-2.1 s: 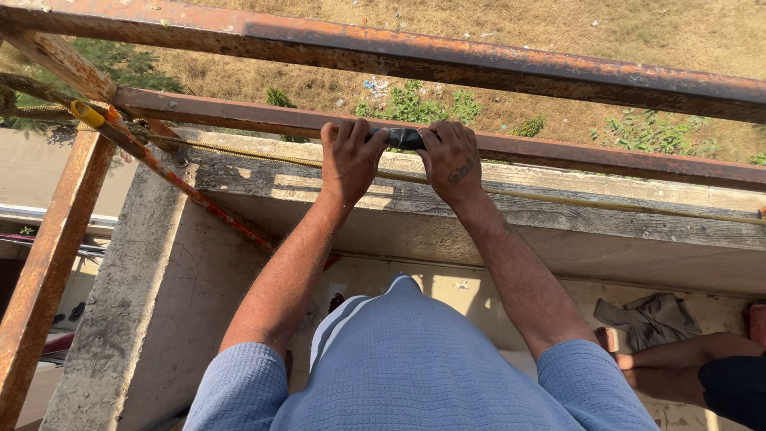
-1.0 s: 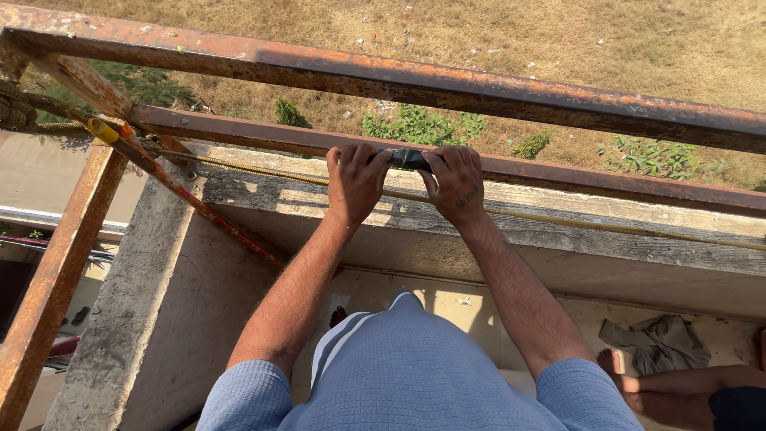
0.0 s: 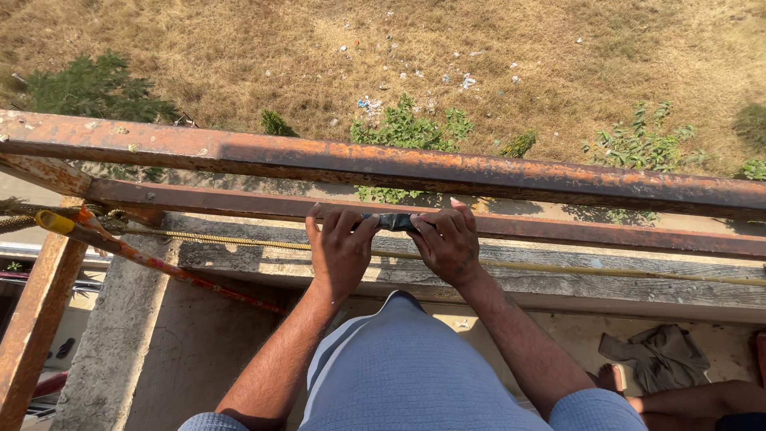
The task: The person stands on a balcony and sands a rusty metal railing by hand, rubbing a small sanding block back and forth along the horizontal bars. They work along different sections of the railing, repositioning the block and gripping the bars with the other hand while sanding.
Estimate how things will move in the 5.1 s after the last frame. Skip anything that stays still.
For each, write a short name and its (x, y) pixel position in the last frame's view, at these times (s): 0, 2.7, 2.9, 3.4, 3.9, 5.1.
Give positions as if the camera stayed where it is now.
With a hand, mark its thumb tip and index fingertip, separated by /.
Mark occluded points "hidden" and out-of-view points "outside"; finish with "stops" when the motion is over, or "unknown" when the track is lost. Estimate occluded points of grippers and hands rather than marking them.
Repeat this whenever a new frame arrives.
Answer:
black sandpaper piece: (396, 221) (387, 222) (384, 221) (412, 228) (411, 225) (383, 225)
left hand: (373, 229)/(374, 219) outside (436, 257)/(443, 248) (343, 207)/(386, 199) (332, 207)/(384, 197) (349, 240)/(340, 215)

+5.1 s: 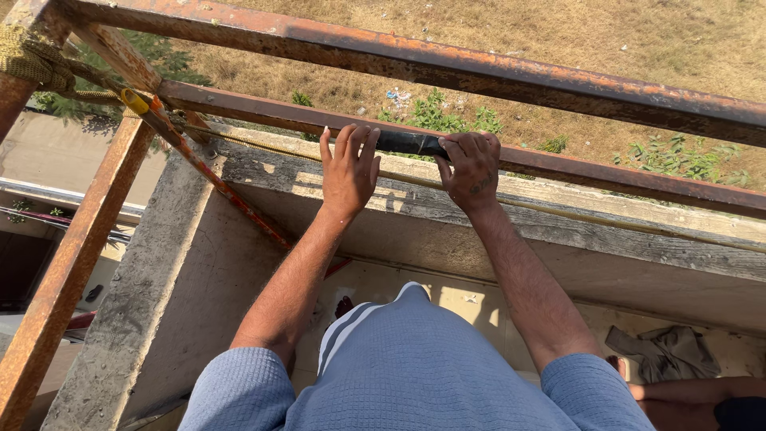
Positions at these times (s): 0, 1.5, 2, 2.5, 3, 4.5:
black sandpaper piece: (410, 144) (416, 146) (423, 145) (421, 144) (413, 109) (430, 66)
left hand: (378, 157)/(373, 128) (389, 157)/(386, 136) (399, 147)/(409, 141) (396, 151)/(404, 138) (391, 113)/(395, 105) (412, 141)/(404, 126)
right hand: (433, 156)/(442, 141) (428, 165)/(442, 143) (427, 164)/(443, 141) (442, 160)/(438, 144) (445, 127)/(438, 118) (425, 102)/(444, 58)

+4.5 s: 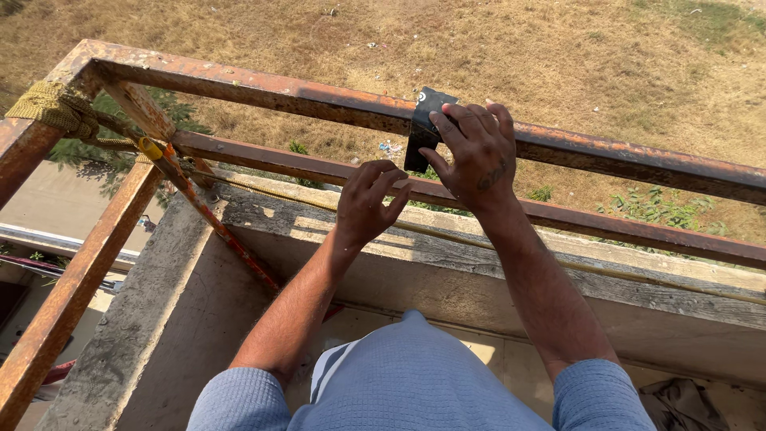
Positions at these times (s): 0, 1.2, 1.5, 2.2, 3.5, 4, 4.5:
black sandpaper piece: (425, 125) (367, 103) (365, 106) (372, 110) stops
left hand: (408, 189)/(400, 176) (353, 143)/(340, 84) stops
right hand: (420, 155)/(437, 117) (385, 119)/(375, 93) (385, 116)/(375, 91) (390, 122)/(382, 99) stops

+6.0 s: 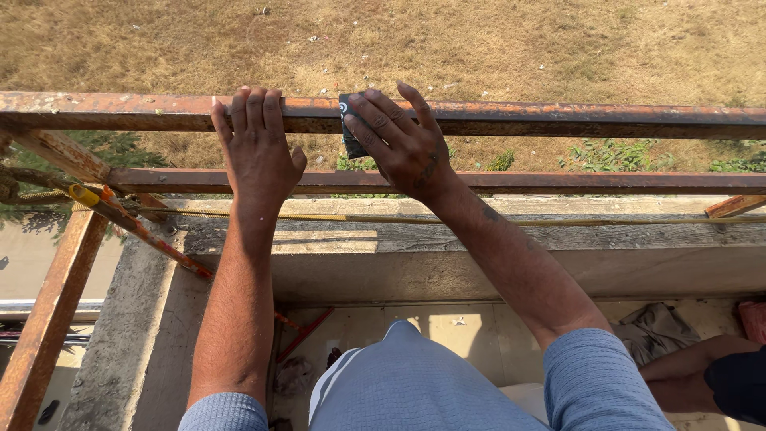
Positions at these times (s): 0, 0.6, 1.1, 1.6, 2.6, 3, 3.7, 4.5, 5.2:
black sandpaper piece: (351, 125) (364, 119) (420, 110) (513, 113) (394, 175) (391, 176) (387, 177) (336, 173) (352, 174)
left hand: (297, 152)/(273, 94) (298, 150)/(272, 93) (300, 152)/(273, 93) (295, 150)/(270, 98) (295, 141)/(274, 82) (284, 135)/(273, 86) (279, 137)/(271, 93) (280, 138)/(272, 90) (286, 147)/(272, 91)
right hand: (365, 136)/(351, 118) (356, 158)/(363, 113) (418, 125)/(418, 110) (500, 134)/(513, 113) (389, 193)/(389, 175) (297, 196)/(294, 189) (386, 198)/(388, 180) (338, 192)/(331, 173) (364, 187)/(344, 170)

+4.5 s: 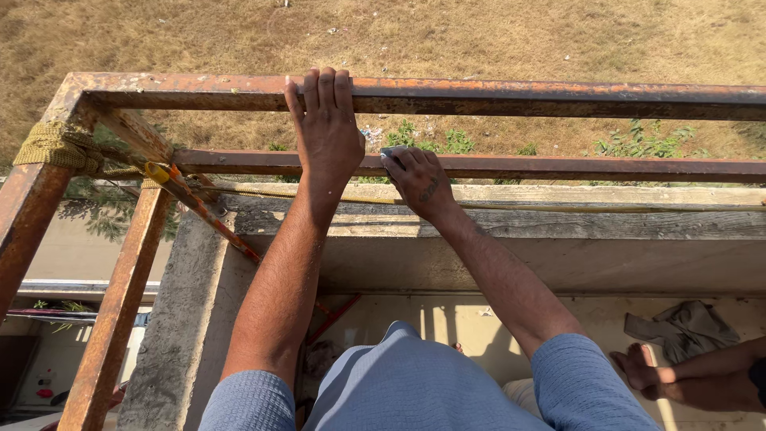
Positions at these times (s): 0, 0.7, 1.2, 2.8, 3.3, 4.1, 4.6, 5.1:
black sandpaper piece: (389, 156) (407, 156) (432, 156) (452, 173) (421, 170) (410, 101) (448, 112) (421, 111)
right hand: (390, 175)/(384, 155) (417, 170)/(399, 152) (434, 169)/(428, 153) (444, 181)/(450, 154) (421, 173)/(419, 152) (420, 105)/(409, 91) (448, 117)/(451, 95) (423, 117)/(420, 88)

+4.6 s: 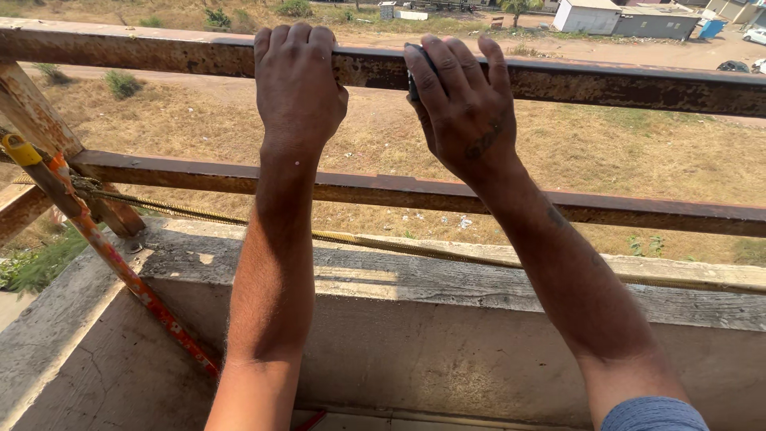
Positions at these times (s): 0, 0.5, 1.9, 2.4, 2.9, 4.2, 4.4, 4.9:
black sandpaper piece: (413, 81) (376, 74) (428, 66) (431, 63) (432, 57) (449, 187) (460, 188) (467, 183)
left hand: (329, 80)/(323, 46) (340, 80)/(327, 48) (343, 52)/(331, 14) (335, 76)/(323, 44) (340, 77)/(324, 47) (346, 97)/(322, 39) stops
right hand: (414, 90)/(416, 52) (379, 86)/(373, 38) (425, 90)/(427, 34) (419, 88)/(428, 31) (419, 76)/(427, 26) (435, 206)/(442, 167) (447, 203)/(460, 170) (452, 187)/(471, 180)

